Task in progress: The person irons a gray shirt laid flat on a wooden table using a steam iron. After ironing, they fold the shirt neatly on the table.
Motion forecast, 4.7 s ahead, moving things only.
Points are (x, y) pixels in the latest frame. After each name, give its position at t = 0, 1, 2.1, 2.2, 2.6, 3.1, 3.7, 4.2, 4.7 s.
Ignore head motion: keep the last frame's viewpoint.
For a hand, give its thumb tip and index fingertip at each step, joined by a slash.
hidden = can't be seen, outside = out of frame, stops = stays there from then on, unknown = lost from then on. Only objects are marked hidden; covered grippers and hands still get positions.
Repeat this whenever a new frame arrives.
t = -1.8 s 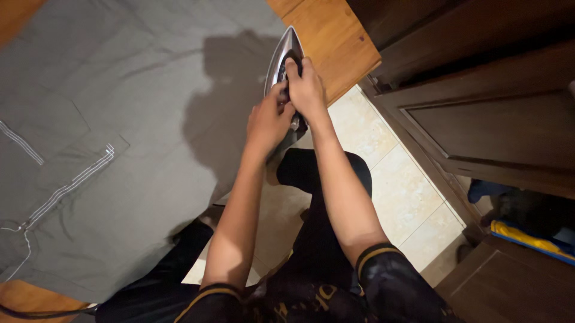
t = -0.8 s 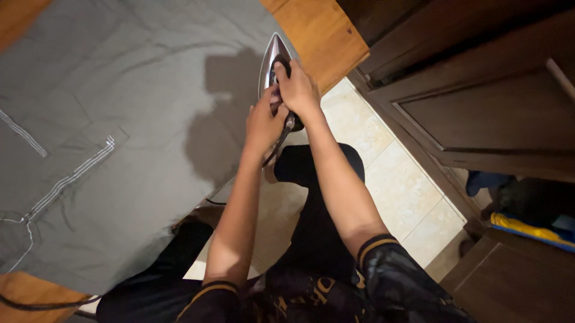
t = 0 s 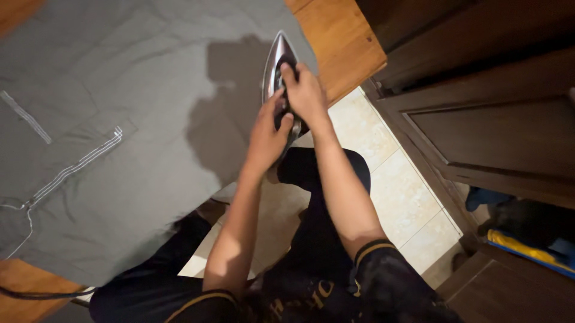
silver and black iron: (284, 85) (250, 112) (269, 108) (258, 117) (197, 170) (269, 113) (270, 115) (196, 175) (142, 205)
left hand: (287, 117)/(278, 91) (235, 153)/(223, 133) (224, 172)/(207, 155) (235, 171)/(219, 153) (213, 189)/(192, 175) (294, 141)/(269, 115) (296, 142)/(271, 118) (214, 197)/(199, 180) (127, 226)/(96, 223)
right hand: (285, 63)/(294, 66) (244, 96)/(255, 94) (265, 91)/(274, 94) (249, 101)/(261, 99) (184, 168)/(199, 157) (266, 103)/(277, 98) (268, 104)/(276, 102) (186, 170)/(202, 162) (127, 206)/(141, 186)

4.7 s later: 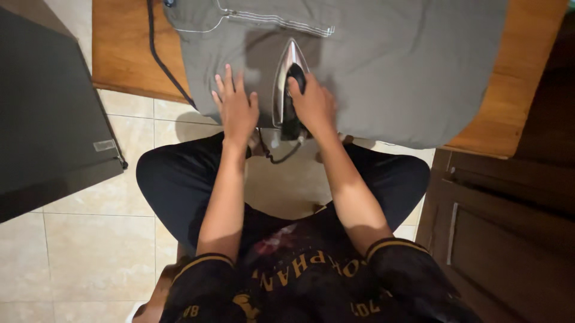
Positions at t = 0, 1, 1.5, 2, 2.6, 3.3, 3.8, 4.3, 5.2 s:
silver and black iron: (292, 92) (357, 103) (362, 99) (373, 102) (384, 92) (402, 80) (401, 93) (411, 95) (430, 111)
left hand: (255, 94)/(240, 69) (368, 127)/(361, 93) (371, 126)/(363, 94) (372, 130)/(373, 100) (384, 120)/(386, 92) (397, 106)/(402, 80) (399, 117)/(400, 92) (413, 119)/(416, 96) (427, 133)/(430, 111)
right hand: (291, 81)/(302, 79) (363, 86)/(367, 92) (368, 89)/(372, 95) (380, 91)/(382, 96) (392, 82)/(390, 95) (411, 69)/(415, 77) (411, 80)/(411, 90) (418, 85)/(419, 95) (439, 100)/(437, 110)

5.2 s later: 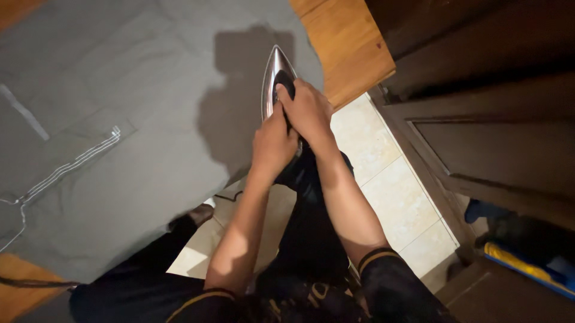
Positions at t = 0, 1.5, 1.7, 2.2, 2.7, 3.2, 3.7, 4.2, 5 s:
silver and black iron: (283, 100) (209, 155) (148, 197) (41, 258) (33, 254) (30, 247) (23, 241) (59, 208) (84, 175)
left hand: (294, 126)/(281, 102) (233, 183)/(205, 155) (179, 222)/(150, 200) (65, 265)/(40, 259) (66, 247)/(45, 244) (62, 230)/(46, 235) (60, 225)/(37, 233) (99, 212)/(74, 204) (114, 190)/(96, 179)
right hand: (280, 86)/(293, 89) (204, 146)/(216, 140) (139, 192)/(158, 180) (23, 260)/(44, 238) (12, 260)/(17, 240) (3, 257)/(7, 233) outside/(10, 228) (36, 210)/(63, 193) (62, 179)/(87, 163)

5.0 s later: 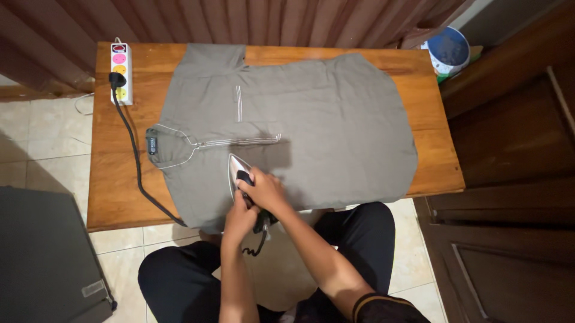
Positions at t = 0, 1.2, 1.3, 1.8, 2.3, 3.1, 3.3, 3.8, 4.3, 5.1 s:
silver and black iron: (248, 188) (334, 164) (335, 161) (336, 157) (337, 147) (336, 153) (331, 168) (345, 123) (340, 94) (337, 96)
left hand: (259, 206)/(247, 195) (344, 178)/(334, 161) (342, 178)/(333, 161) (342, 173)/(333, 155) (343, 163)/(335, 144) (339, 171)/(331, 151) (339, 186)/(327, 166) (354, 143)/(345, 125) (345, 116)/(337, 100) (344, 116)/(333, 107)
right hand: (240, 184)/(255, 182) (333, 152)/(342, 160) (335, 151)/(343, 159) (335, 144)/(343, 153) (336, 135)/(343, 143) (333, 143)/(342, 150) (329, 159)/(339, 163) (344, 118)/(349, 126) (342, 88)/(347, 97) (335, 95)/(342, 103)

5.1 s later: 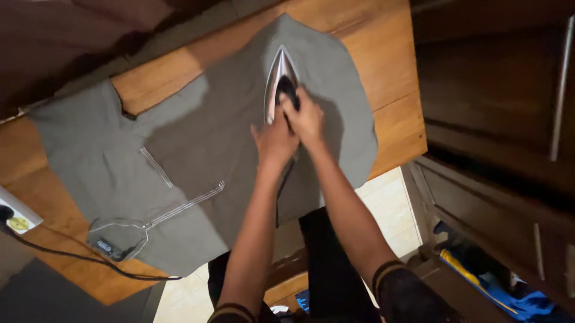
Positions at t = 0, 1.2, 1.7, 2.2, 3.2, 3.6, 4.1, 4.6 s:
silver and black iron: (284, 93) (304, 89) (315, 93) (314, 115) (329, 105) (300, 122) (245, 97) (244, 99)
left hand: (298, 128)/(282, 108) (316, 122)/(302, 101) (321, 129)/(312, 108) (316, 146)/(313, 127) (330, 142)/(326, 124) (302, 162)/(295, 145) (261, 136)/(248, 121) (258, 136)/(247, 118)
right hand: (281, 97)/(294, 95) (303, 90)/(316, 90) (313, 94)/(324, 96) (311, 115)/(326, 114) (328, 107)/(338, 104) (294, 127)/(306, 120) (241, 101)/(254, 92) (242, 101)/(257, 94)

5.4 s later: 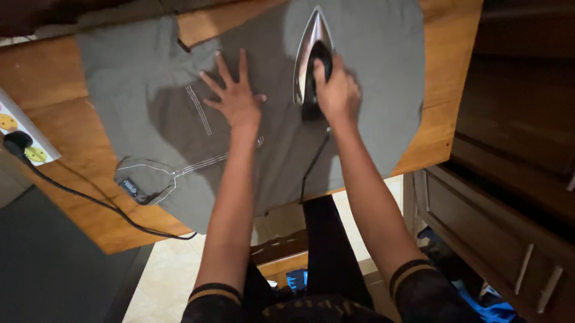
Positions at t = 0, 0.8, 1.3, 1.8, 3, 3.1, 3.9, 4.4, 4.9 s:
silver and black iron: (315, 65) (325, 63) (317, 71) (317, 59) (293, 68) (299, 65) (297, 71) (288, 73) (270, 88)
left hand: (263, 101)/(242, 52) (247, 100)/(214, 74) (212, 127)/(189, 108) (212, 97)/(193, 72) (239, 127)/(211, 89) (241, 128)/(214, 89) (230, 129)/(210, 96) (239, 152)/(204, 117) (197, 106)/(177, 84)
right hand: (318, 63)/(333, 55) (330, 57)/(346, 54) (312, 75)/(323, 59) (303, 60)/(324, 46) (279, 89)/(284, 67) (284, 82)/(291, 61) (282, 83)/(295, 67) (276, 88)/(286, 70) (260, 104)/(266, 84)

